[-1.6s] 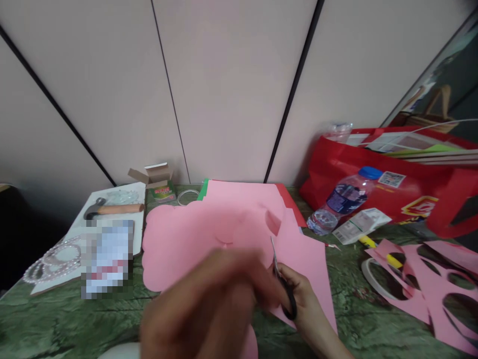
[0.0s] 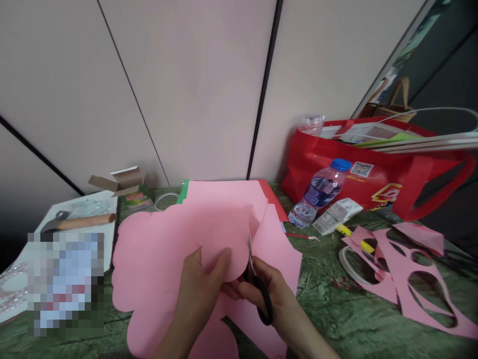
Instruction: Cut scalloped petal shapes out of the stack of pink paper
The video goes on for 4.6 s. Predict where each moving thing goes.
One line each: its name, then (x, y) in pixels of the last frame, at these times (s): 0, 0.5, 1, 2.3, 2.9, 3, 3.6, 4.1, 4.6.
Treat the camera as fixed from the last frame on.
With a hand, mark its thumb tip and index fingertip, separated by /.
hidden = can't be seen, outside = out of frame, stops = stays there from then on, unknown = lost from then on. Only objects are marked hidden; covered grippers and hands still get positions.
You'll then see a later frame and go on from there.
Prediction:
right hand: (236, 286)/(237, 282) (237, 290)/(241, 284) (239, 296)/(239, 282) (240, 294)/(238, 279) (237, 292)/(240, 283) (237, 291)/(240, 284) (237, 292)/(238, 287) (235, 296)/(240, 289) (233, 295)/(241, 288)

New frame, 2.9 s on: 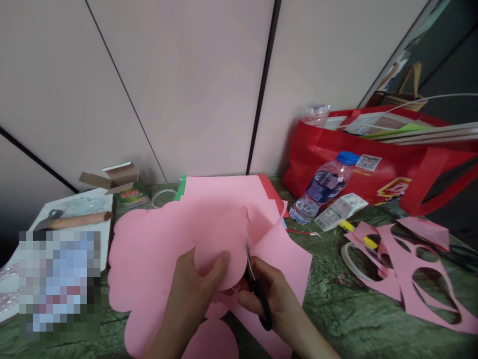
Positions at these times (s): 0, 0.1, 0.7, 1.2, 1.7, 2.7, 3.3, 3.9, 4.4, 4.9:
round pink paper cutout: (221, 253) (221, 254) (220, 254) (219, 253) (217, 250) (215, 243) (223, 247) stops
left hand: (228, 251)/(231, 265) (229, 251)/(230, 265) (228, 252)/(226, 265) (226, 251)/(226, 269) (222, 248)/(224, 272) (227, 249)/(224, 275) (238, 258)/(242, 291) (242, 259)/(247, 286) (240, 259)/(244, 284) (240, 259)/(241, 283)
right hand: (235, 297)/(239, 285) (236, 295)/(239, 285) (235, 296)/(237, 289) (233, 300)/(239, 290) (231, 298)/(240, 289) (231, 295)/(241, 292) (238, 291)/(241, 285) (241, 289)/(245, 284) (240, 289)/(245, 285) (240, 294)/(245, 285)

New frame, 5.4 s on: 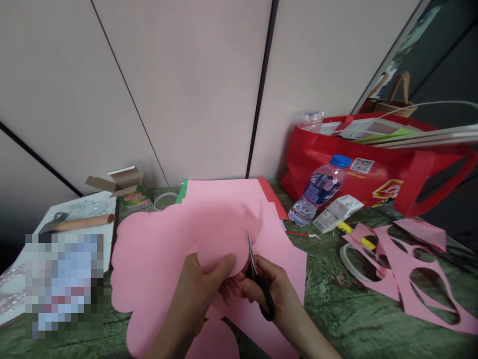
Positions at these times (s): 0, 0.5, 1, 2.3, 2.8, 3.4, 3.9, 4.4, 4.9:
left hand: (236, 256)/(241, 280) (236, 256)/(238, 278) (235, 251)/(237, 276) (236, 258)/(231, 289) (233, 257)/(228, 285) (239, 259)/(232, 292) (238, 259)/(233, 292) (238, 258)/(231, 293) (235, 256)/(235, 287)

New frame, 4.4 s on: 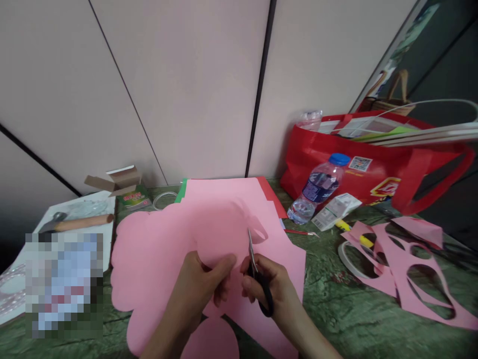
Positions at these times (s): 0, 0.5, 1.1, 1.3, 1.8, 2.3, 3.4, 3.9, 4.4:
left hand: (237, 257)/(230, 290) (234, 254)/(234, 285) (234, 250)/(231, 281) (234, 248)/(231, 280) (233, 249)/(230, 283) (235, 248)/(232, 280) (234, 254)/(228, 287) stops

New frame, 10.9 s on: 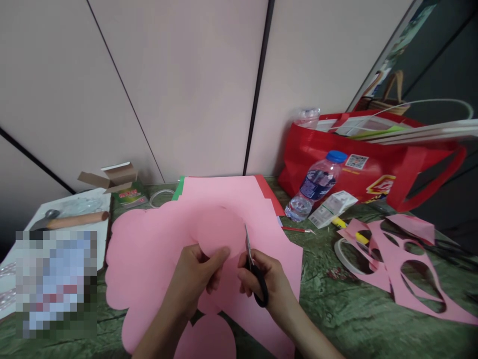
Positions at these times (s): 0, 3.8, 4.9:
black-handled scissors: (252, 266) (259, 206) (263, 243)
pink paper sheet with curved cut edges: (270, 270) (262, 299) (193, 225)
left hand: (229, 248)/(219, 280) (223, 260)/(204, 224) (189, 220)/(191, 216)
right hand: (233, 268)/(241, 272) (240, 212)/(248, 199) (245, 241)/(256, 243)

